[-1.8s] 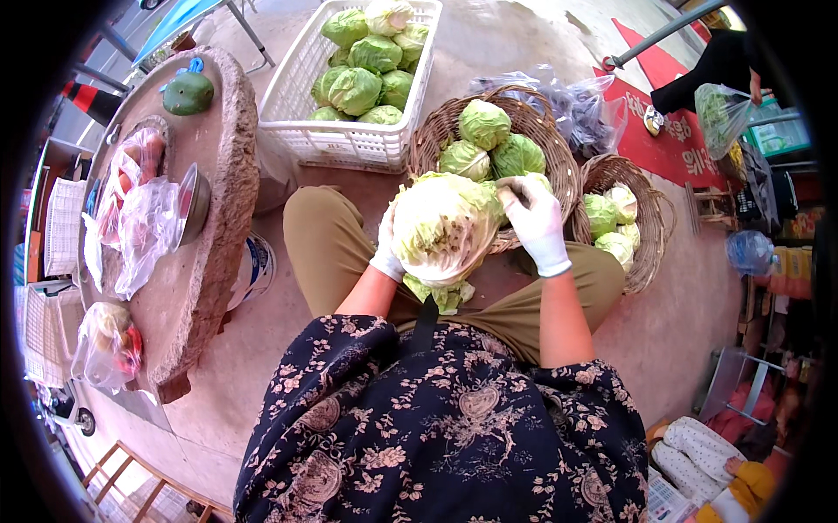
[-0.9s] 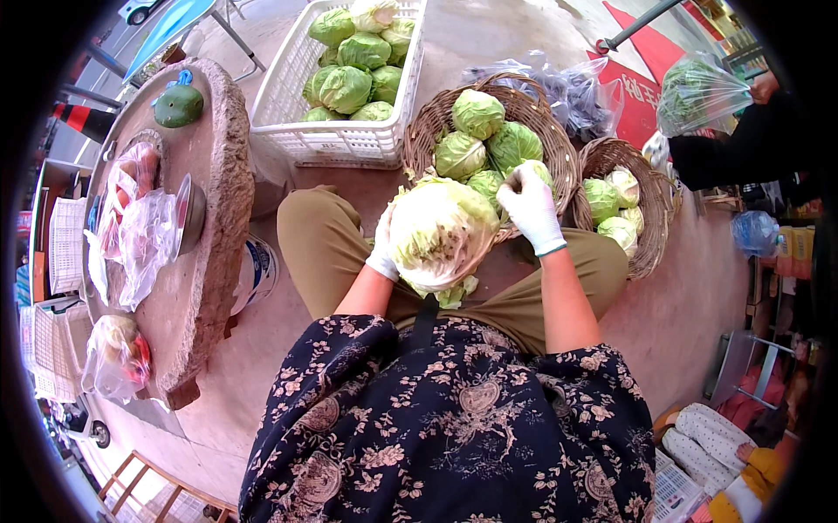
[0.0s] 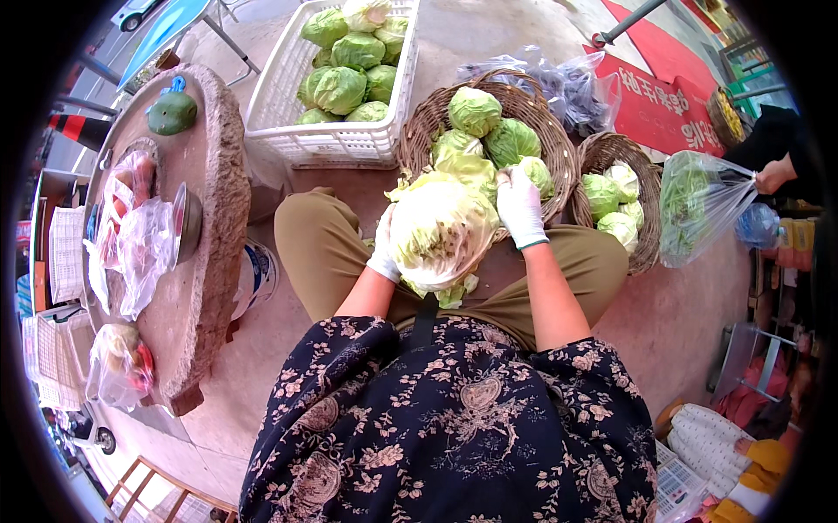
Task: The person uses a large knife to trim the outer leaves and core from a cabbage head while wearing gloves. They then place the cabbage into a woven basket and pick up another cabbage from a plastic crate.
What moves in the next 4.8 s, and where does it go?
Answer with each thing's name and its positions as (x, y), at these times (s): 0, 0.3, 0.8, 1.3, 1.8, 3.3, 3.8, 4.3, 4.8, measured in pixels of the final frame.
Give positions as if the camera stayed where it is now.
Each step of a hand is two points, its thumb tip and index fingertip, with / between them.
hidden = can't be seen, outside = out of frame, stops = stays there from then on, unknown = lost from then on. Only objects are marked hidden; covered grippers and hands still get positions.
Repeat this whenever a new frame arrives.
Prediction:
pale cabbage with browned leaves: (441, 230) (433, 220) (444, 239) (419, 204) (427, 200) (432, 208) (430, 210) (430, 201) (413, 191)
right hand: (500, 174)/(502, 175) (490, 194)/(491, 192) (465, 181)/(463, 188) (509, 186)/(499, 195) (472, 193)/(447, 181) (464, 201)/(466, 187) (453, 208)/(455, 181) (524, 180)/(513, 176) (427, 231)/(458, 179)

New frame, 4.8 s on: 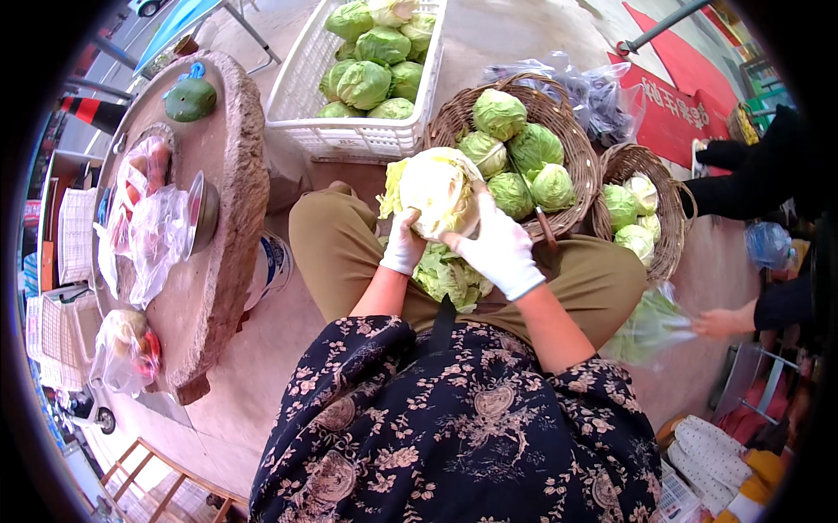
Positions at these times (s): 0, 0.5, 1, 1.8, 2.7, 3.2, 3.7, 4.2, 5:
pale cabbage with browned leaves: (437, 194) (438, 192) (443, 195) (460, 214) (458, 209) (457, 209) (442, 198) (418, 197) (358, 246)
large knife with wooden handle: (532, 196) (532, 196) (532, 196) (532, 196) (532, 196) (529, 193) (528, 192) (550, 156) (377, 252)
left hand: (411, 210)/(426, 186) (417, 219)/(425, 200) (412, 211)/(429, 186) (426, 223)/(446, 198) (427, 216)/(448, 192) (422, 215)/(441, 191) (409, 205)/(427, 185) (382, 210)/(403, 179) (328, 267)/(343, 240)
right hand: (451, 236)/(484, 184) (473, 213)/(487, 185) (484, 236)/(503, 215) (503, 201)/(505, 189) (486, 222)/(494, 180) (518, 196)/(524, 181) (529, 227)/(536, 231) (534, 215)/(527, 207) (447, 265)/(440, 248)

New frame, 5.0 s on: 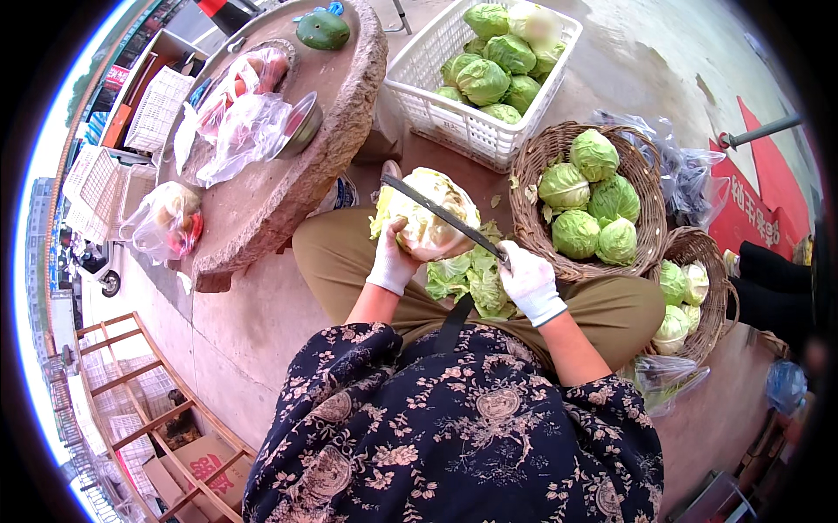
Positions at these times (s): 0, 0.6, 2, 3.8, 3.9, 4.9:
pale cabbage with browned leaves: (429, 214) (411, 207) (465, 239) (427, 236) (427, 235) (449, 240)
large knife with wooden handle: (449, 218) (440, 211) (477, 224) (451, 225) (452, 224) (484, 234)
left hand: (396, 219)/(417, 205) (382, 219)/(395, 199) (438, 230)/(456, 221) (394, 235)/(414, 222) (393, 234)/(414, 221) (425, 238)/(434, 229)
right hand: (501, 265)/(501, 246) (487, 253)/(491, 239) (509, 264)/(514, 261) (492, 264)/(496, 253) (492, 263)/(496, 253) (515, 270)/(517, 273)

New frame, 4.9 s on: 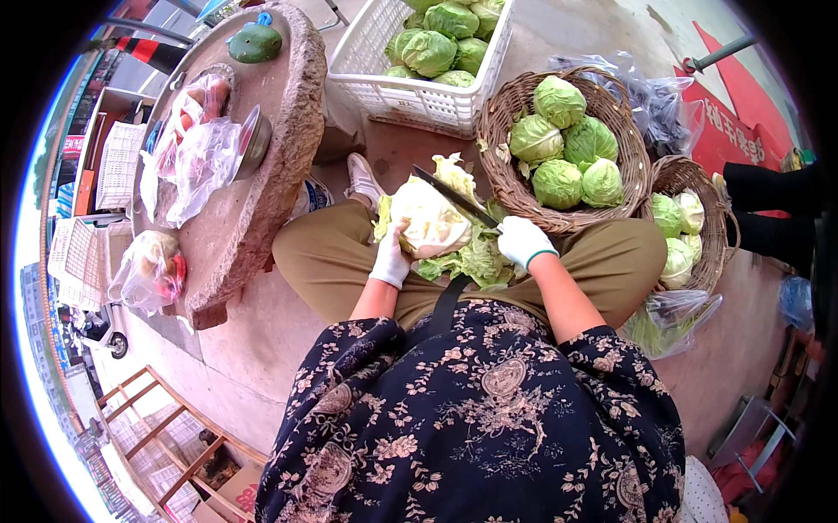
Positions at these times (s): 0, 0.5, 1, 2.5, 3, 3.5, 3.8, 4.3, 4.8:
pale cabbage with browned leaves: (428, 217) (412, 210) (401, 207) (433, 165) (408, 169) (386, 149) (387, 166) (521, 152) (706, 190)
large knife with wooden handle: (462, 203) (523, 156) (559, 164) (564, 179) stops
left hand: (403, 221)/(411, 209) (374, 228)/(393, 196) (359, 220)/(380, 193) (365, 191)/(378, 150) (391, 176)/(415, 162) (386, 159)/(410, 135) (347, 187)/(385, 160) (470, 164)/(450, 111) (673, 127)/(656, 124)
right hand: (503, 232)/(506, 235) (532, 202)/(534, 207) (528, 180)/(548, 180) (513, 157)/(446, 140) (499, 176)/(495, 155) (503, 241)/(495, 222) (481, 207)/(473, 158) (538, 184)/(549, 142) (717, 215)/(705, 194)

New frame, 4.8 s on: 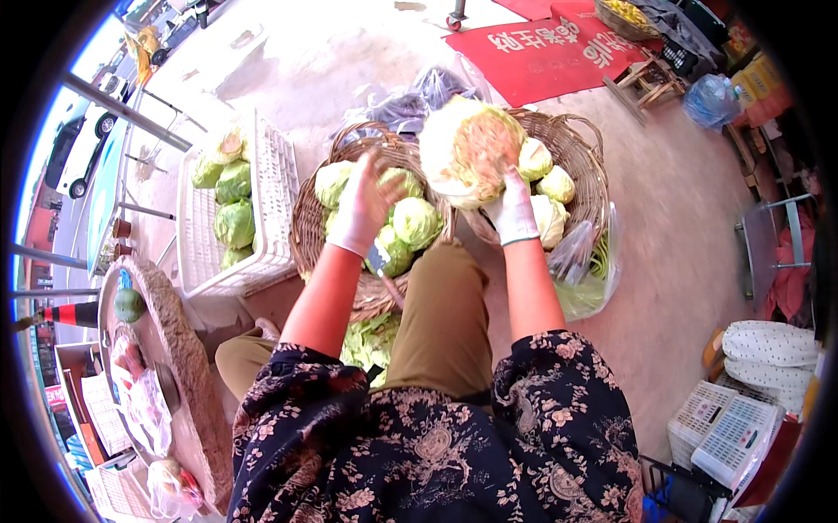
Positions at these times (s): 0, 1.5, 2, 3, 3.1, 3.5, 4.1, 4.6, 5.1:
pale cabbage with browned leaves: (471, 152) (498, 141) stops
large knife with wooden handle: (381, 268) (378, 249) (381, 187) (378, 139) (354, 152) (315, 206) (296, 279) (321, 321) (333, 319)
round green cabbage: (388, 251) (388, 251) (391, 248) (345, 227) (334, 233) (306, 285) (312, 307) (332, 319) (333, 323)
left hand: (365, 153)/(378, 151) (312, 266)/(329, 264) (379, 234)/(379, 236) (305, 230)/(328, 208) (296, 235)/(316, 211) (259, 301)/(282, 268) (317, 326)/(279, 300) (334, 323)/(305, 309) (334, 324)/(310, 309)
right hand: (504, 160)/(488, 149) (386, 282)/(403, 272) (399, 228)/(414, 230) (387, 185)/(408, 187) (367, 194)/(384, 197) (336, 264)/(342, 264) (344, 318)/(353, 307) (362, 340)/(374, 330) (369, 336)/(384, 328)

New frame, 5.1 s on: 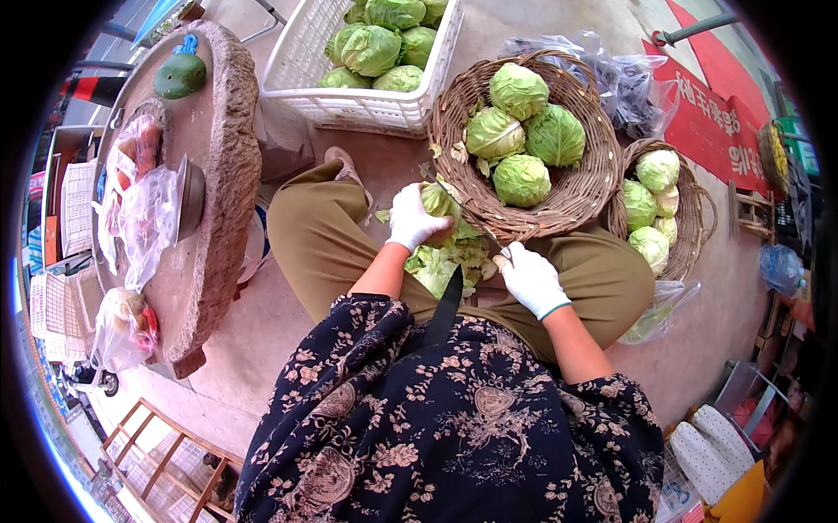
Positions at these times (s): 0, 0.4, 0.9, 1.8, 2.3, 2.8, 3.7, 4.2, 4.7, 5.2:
large knife with wooden handle: (471, 220) (448, 193) (454, 182) (460, 185) (543, 165) (550, 185) stops
round green cabbage: (435, 213) (432, 214) (435, 200) (428, 201) (442, 186) (452, 167) (446, 142) (502, 163) (513, 163) (507, 184)
left hand: (447, 218)/(424, 185) (449, 219)/(422, 190) (449, 210)/(428, 178) (442, 210)/(415, 178) (418, 179)/(424, 163) (399, 169)/(426, 142) (408, 148)/(444, 143) (445, 159)/(468, 173) (477, 183)/(449, 157) (412, 138)/(412, 137)
right hand: (499, 259)/(513, 258) (475, 233)/(489, 230) (481, 228)/(493, 229) (483, 223)/(494, 221) (533, 175)/(544, 167) (545, 184)/(538, 173) (461, 266)/(464, 240) (556, 170)/(510, 142) (551, 175)/(538, 149) (563, 192)/(526, 160)

